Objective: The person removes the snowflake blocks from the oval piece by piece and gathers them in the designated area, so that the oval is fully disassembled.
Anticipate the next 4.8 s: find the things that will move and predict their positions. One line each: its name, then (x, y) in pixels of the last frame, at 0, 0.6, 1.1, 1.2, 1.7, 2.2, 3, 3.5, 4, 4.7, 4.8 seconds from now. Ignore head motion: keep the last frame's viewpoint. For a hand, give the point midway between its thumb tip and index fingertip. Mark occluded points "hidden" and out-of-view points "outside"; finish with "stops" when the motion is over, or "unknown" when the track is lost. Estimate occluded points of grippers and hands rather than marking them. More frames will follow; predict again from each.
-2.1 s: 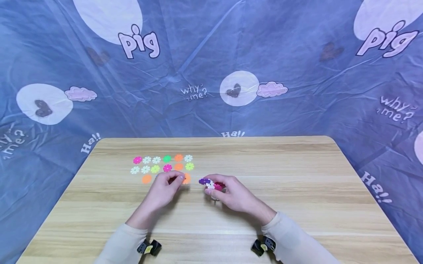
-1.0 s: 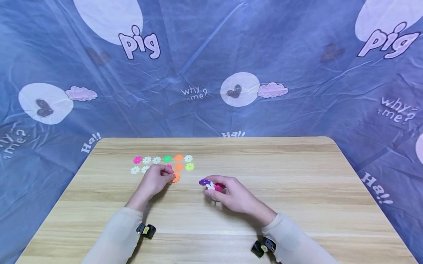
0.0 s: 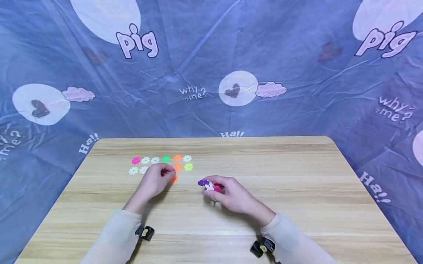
purple snowflake block: (204, 183) (203, 182) (202, 183) (202, 184) (199, 180) (196, 178) (195, 177) (191, 174) (187, 173) (185, 177) (185, 177)
left hand: (176, 174) (196, 181) (207, 189) (207, 189) (205, 184) (203, 184) (199, 178) (193, 174) (187, 174) stops

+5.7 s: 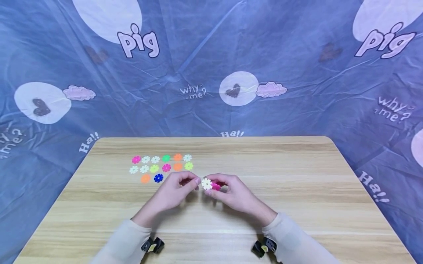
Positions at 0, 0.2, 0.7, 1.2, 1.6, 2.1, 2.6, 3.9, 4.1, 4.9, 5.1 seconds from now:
white snowflake block: (206, 184) (206, 186) (201, 182) (199, 181) (198, 182) (197, 181) (195, 181) (159, 187) (155, 188) (149, 190) (149, 190)
pink snowflake block: (214, 185) (213, 187) (207, 184) (206, 182) (205, 183) stops
left hand: (203, 185) (207, 189) (201, 186) (202, 184) (203, 184) (202, 185) (199, 183) (159, 189) (154, 190) (149, 190) (156, 185)

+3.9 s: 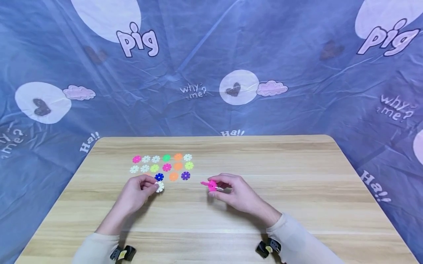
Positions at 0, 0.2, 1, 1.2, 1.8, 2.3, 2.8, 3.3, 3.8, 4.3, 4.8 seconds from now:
white snowflake block: (159, 187) (155, 188) (149, 190) stops
pink snowflake block: (206, 183) (205, 184) (205, 184) (204, 184) (204, 183) (203, 183) (201, 182) (200, 182) (196, 182) (189, 180) (180, 182)
left hand: (159, 188) (154, 189) (149, 190) (156, 185) (187, 185) (205, 186) (207, 187) (206, 187) (202, 185) (193, 182) (182, 183)

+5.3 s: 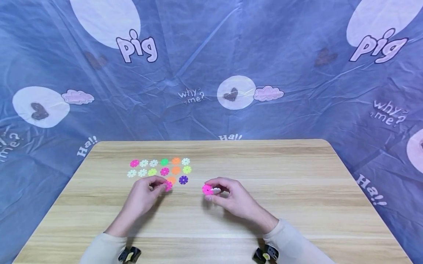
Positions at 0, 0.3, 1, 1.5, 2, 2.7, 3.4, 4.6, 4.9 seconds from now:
pink snowflake block: (168, 186) (165, 188) (161, 193) hidden hidden (159, 194) stops
pink snowflake block: (207, 190) (207, 190) (206, 190) (205, 190) (205, 191) (202, 193) (195, 192) stops
white snowflake block: (215, 191) (216, 191) (214, 191) (214, 190) (214, 190) (211, 192) (204, 191) stops
left hand: (168, 187) (167, 190) (162, 195) (172, 193) (190, 192) (203, 197) (196, 196) (200, 196) (200, 197)

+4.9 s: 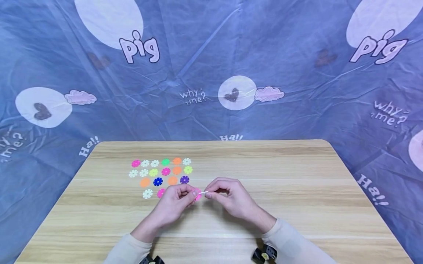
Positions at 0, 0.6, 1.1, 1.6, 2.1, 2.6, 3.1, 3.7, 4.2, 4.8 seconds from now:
pink snowflake block: (196, 194) (196, 195) (193, 194) (184, 191) (179, 189) stops
white snowflake block: (204, 192) (203, 192) (202, 191) (203, 189) (204, 190) (204, 191) (204, 190) (202, 189) (200, 184) (194, 181)
left hand: (201, 196) (202, 195) (199, 194) (188, 190) (179, 190) (178, 191) (177, 191) (175, 187) (173, 181) (176, 183)
right hand: (209, 198) (208, 197) (207, 197) (208, 194) (208, 194) (208, 195) (208, 193) (208, 191) (206, 184) (200, 182)

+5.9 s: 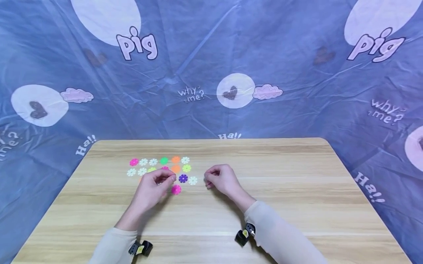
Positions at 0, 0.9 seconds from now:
left hand: (177, 179) (179, 166)
right hand: (209, 178) (230, 163)

